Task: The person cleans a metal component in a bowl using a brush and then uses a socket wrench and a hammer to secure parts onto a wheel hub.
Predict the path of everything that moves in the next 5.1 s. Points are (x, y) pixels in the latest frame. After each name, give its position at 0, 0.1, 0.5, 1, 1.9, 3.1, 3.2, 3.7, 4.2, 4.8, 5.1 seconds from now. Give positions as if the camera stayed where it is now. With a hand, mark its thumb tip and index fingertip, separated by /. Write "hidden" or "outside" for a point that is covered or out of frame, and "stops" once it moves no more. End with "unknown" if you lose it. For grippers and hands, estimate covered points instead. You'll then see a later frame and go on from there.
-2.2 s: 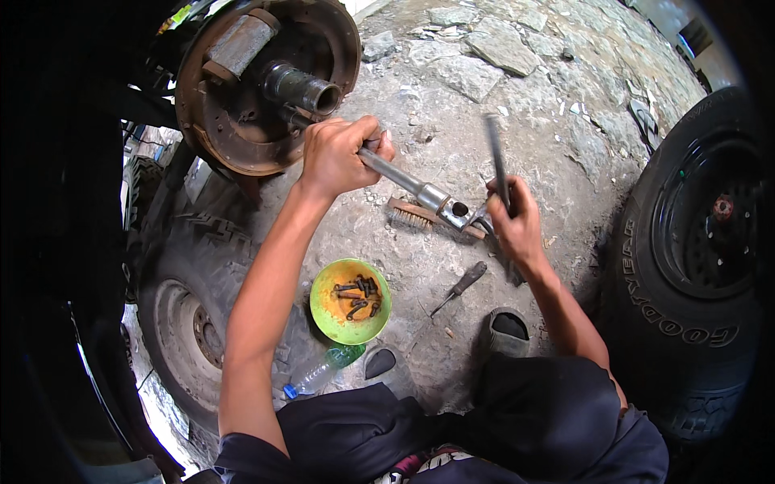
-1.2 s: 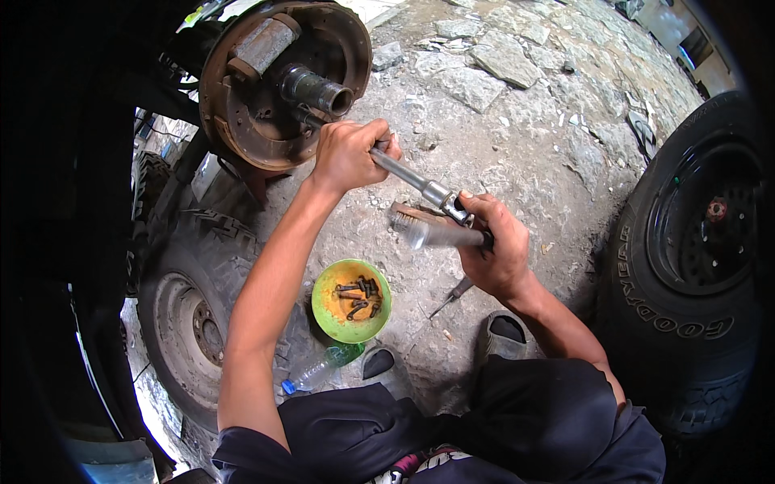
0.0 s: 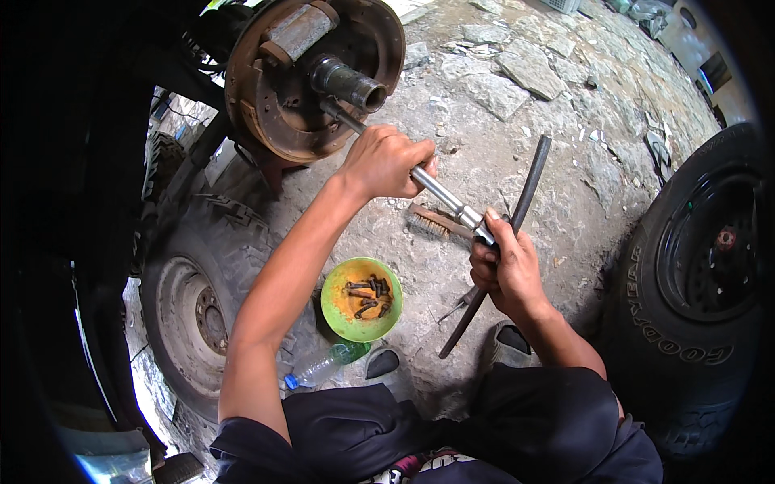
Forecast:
steel handle bar: (504, 247) (499, 248) (513, 223) (518, 215) (514, 206) (494, 208) (496, 205) (498, 208) (501, 202) stops
left hand: (429, 165)/(415, 162) (429, 166)/(415, 164) (416, 156)/(418, 153) (461, 166)/(439, 170) (450, 164)/(428, 174) (443, 173)/(439, 173) (449, 165)/(432, 171) (462, 218)/(442, 185) (471, 268)/(450, 266) (462, 269)/(454, 266) (461, 271)/(453, 268)
right hand: (492, 210)/(494, 248) (490, 211)/(490, 247) (495, 193)/(474, 226) (494, 185)/(486, 222) (525, 187)/(533, 205) (554, 102)/(554, 124) (550, 97)/(554, 121) (541, 108)/(555, 124) (535, 115)/(550, 131) (540, 113)/(551, 125) (540, 112)/(551, 123)

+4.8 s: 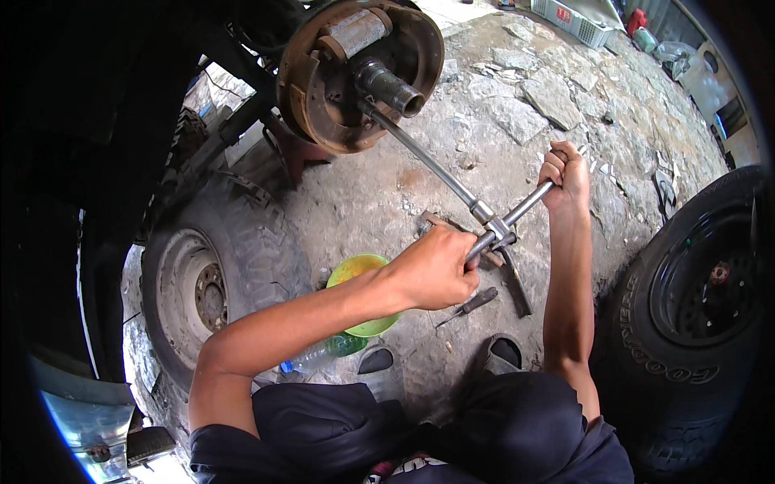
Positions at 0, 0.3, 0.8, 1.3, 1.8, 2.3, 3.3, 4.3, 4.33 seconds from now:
steel handle bar: (513, 215) (512, 214) (538, 198) (326, 285) (481, 248) (469, 253) (496, 235) (428, 281) (441, 282)
left hand: (470, 270)/(463, 266) (469, 272)/(461, 268) (490, 266)/(471, 265) (395, 155)/(436, 164) (421, 147)/(442, 161) (414, 136)/(440, 150) (401, 128)/(422, 146) (408, 127)/(429, 141) (407, 126)/(428, 141)
right hand: (556, 139)/(565, 150) (556, 137)/(566, 148) (576, 93)/(597, 113) (355, 241)/(335, 225) (418, 302)/(419, 296) (508, 196)/(495, 191) (475, 271)/(470, 193) (457, 279)/(477, 225) (473, 273)/(502, 221)

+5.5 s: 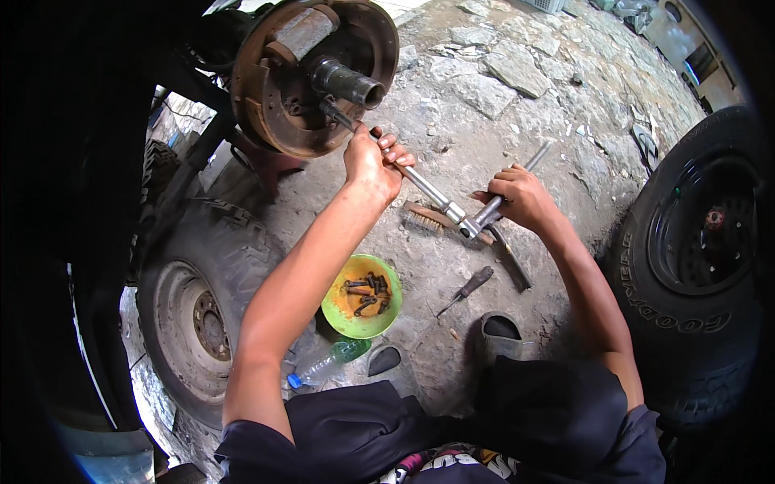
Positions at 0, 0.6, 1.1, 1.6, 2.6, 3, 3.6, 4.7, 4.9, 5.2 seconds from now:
long steel socket wrench extension: (401, 166) (400, 172) (400, 174) (420, 164) (414, 156) (407, 168) (402, 163) (407, 160) (399, 168) (411, 166)
right hand: (475, 199)/(494, 200) (491, 196)/(502, 181) (444, 162)/(422, 199) (447, 192)/(456, 184) (442, 177)/(448, 173) (424, 183)/(428, 215) (434, 182)/(441, 206) (447, 182)/(438, 186) (430, 209)/(433, 180) (453, 168)/(433, 199)

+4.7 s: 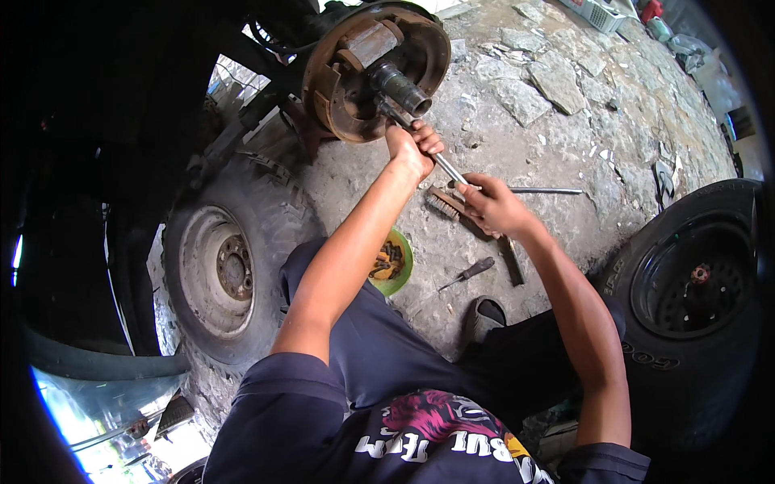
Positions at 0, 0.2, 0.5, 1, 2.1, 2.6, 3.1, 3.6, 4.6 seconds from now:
left hand: (398, 115)/(414, 126) (398, 118)/(415, 128) (396, 118)/(412, 136) (399, 118)/(412, 134) (413, 122)/(415, 136) (413, 125)/(420, 131) (407, 125)/(420, 130) (408, 124)/(416, 129) (401, 119)/(422, 130)
right hand: (464, 185)/(457, 185) (448, 203)/(454, 179) (472, 175)/(451, 197) (458, 188)/(462, 197) (463, 184)/(466, 204) (458, 193)/(469, 192) (458, 194)/(471, 188) (459, 190)/(476, 199) (461, 187)/(471, 204)

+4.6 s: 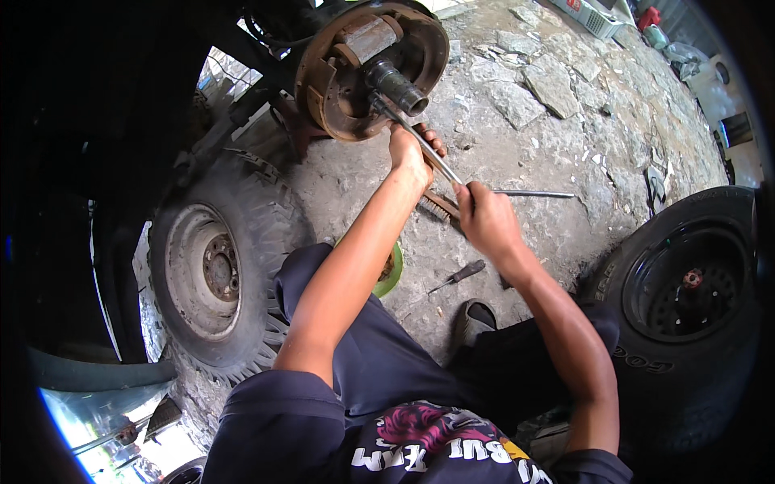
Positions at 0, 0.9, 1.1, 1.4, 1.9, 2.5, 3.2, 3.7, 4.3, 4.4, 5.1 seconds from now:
long steel socket wrench extension: (432, 157) (436, 166) (440, 154) (442, 155) (445, 148) (443, 150) (439, 157) stops
left hand: (397, 117)/(419, 128) (387, 111)/(413, 129) (394, 107)/(424, 123) (409, 112)/(440, 128) (452, 178)/(472, 159) (447, 165)/(458, 154) (442, 165)/(453, 156) (440, 166)/(452, 157) (439, 162)/(452, 153) (437, 161)/(449, 152) (430, 158)/(442, 148)
right hand: (458, 188)/(467, 206) (464, 196)/(458, 202) (488, 180)/(468, 199) (481, 182)/(465, 198) (482, 191)/(487, 177) (501, 194)/(498, 205) (468, 211)/(479, 193) (470, 208)/(480, 202) (470, 203)/(479, 194) (474, 198)/(476, 197) (481, 189)/(467, 203)

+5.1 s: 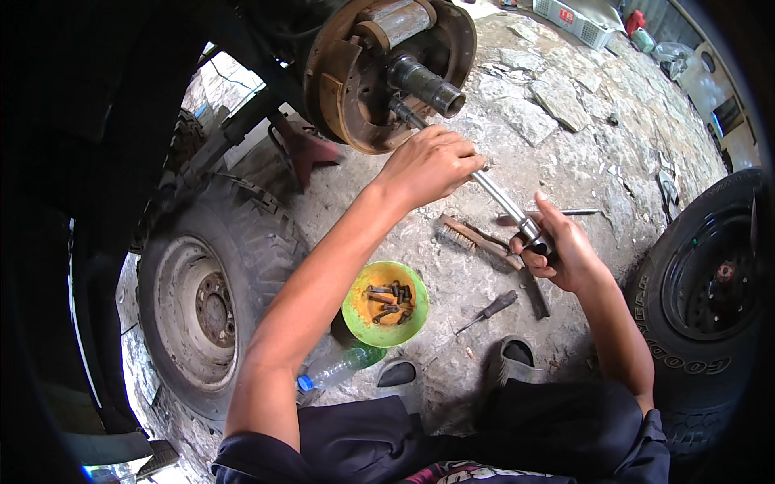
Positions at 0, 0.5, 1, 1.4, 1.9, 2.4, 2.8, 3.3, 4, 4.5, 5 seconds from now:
left hand: (463, 174)/(478, 161) (454, 173)/(475, 162) (457, 169)/(473, 158) (465, 169)/(483, 154) (457, 172)/(482, 161) (458, 177)/(479, 164) (462, 167)/(487, 152) (463, 180)/(491, 163) (447, 176)/(484, 154) (453, 172)/(471, 152) (445, 167)/(466, 147)
right hand: (528, 205)/(510, 224) (517, 217)/(511, 228) (520, 214)/(518, 219) (520, 217)/(534, 210) (513, 218)/(518, 218) (501, 222)/(507, 226) (500, 208)/(506, 220) (490, 203)/(494, 219) (480, 196)/(494, 207) (472, 182)/(477, 196) (471, 167)/(472, 189)

